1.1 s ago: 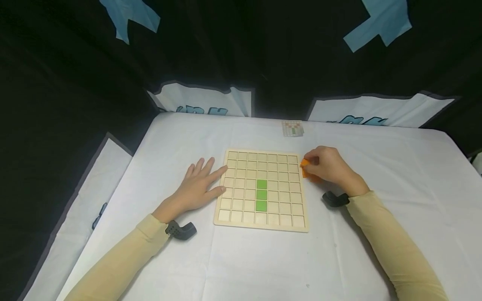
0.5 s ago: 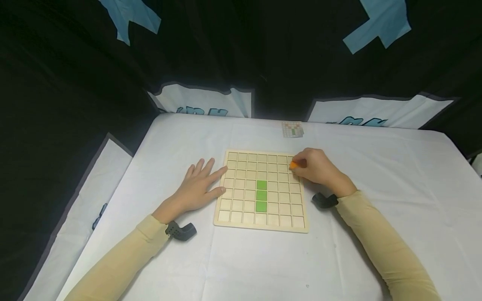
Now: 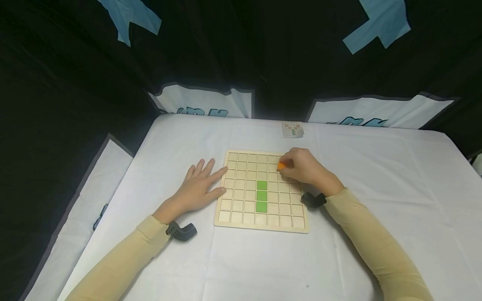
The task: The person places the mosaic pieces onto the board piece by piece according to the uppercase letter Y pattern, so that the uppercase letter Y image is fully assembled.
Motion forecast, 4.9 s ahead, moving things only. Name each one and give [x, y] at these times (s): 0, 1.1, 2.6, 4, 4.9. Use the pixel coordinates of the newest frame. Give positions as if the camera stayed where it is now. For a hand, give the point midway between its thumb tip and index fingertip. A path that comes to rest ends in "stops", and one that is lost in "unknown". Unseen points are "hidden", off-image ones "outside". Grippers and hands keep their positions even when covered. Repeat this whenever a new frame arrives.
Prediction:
orange square mosaic tile: [281, 167] [253, 171] [250, 175] stops
right hand: [275, 167] [247, 172] [244, 176] [292, 163] [308, 174]

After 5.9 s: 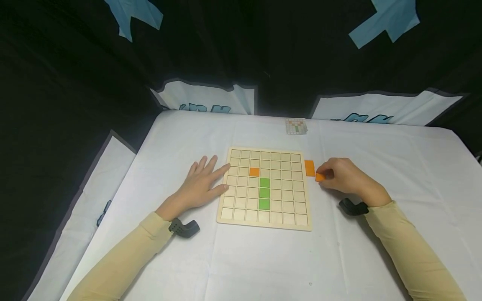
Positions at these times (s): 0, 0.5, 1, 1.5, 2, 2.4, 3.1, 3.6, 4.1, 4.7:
orange square mosaic tile: [320, 177] [320, 176] [313, 173] [302, 169] [286, 168] [273, 166] [249, 159] [245, 158] stops
right hand: [313, 178] [312, 177] [306, 174] [295, 171] [279, 169] [266, 168] [242, 163] [239, 163] stops

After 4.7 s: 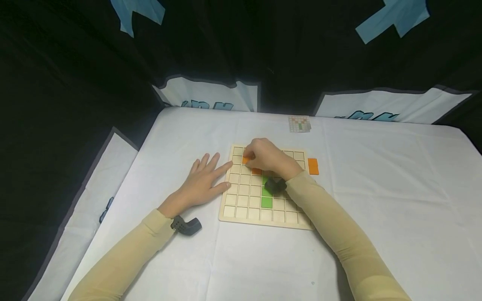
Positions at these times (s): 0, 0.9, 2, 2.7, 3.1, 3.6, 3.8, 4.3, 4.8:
right hand: [241, 162] [242, 162] [301, 153] [306, 157] stops

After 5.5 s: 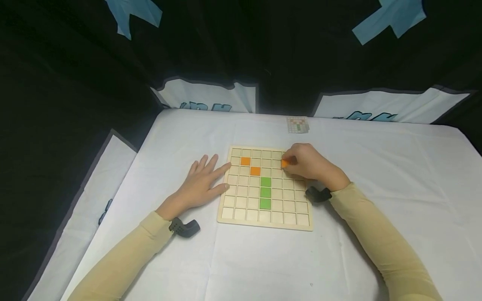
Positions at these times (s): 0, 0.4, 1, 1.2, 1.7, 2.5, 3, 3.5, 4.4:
orange square mosaic tile: [285, 164] [278, 167] [276, 170] stops
right hand: [279, 165] [271, 169] [269, 170] [269, 171] [269, 173] [272, 173] [283, 170] [298, 170] [305, 174]

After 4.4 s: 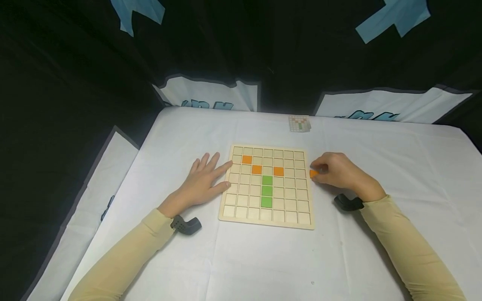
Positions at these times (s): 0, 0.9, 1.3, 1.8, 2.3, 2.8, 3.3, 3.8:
orange square mosaic tile: [314, 174] [314, 174] [314, 169] [304, 164] [291, 162] stops
right hand: [306, 173] [306, 175] [307, 170] [297, 164] [283, 162] stops

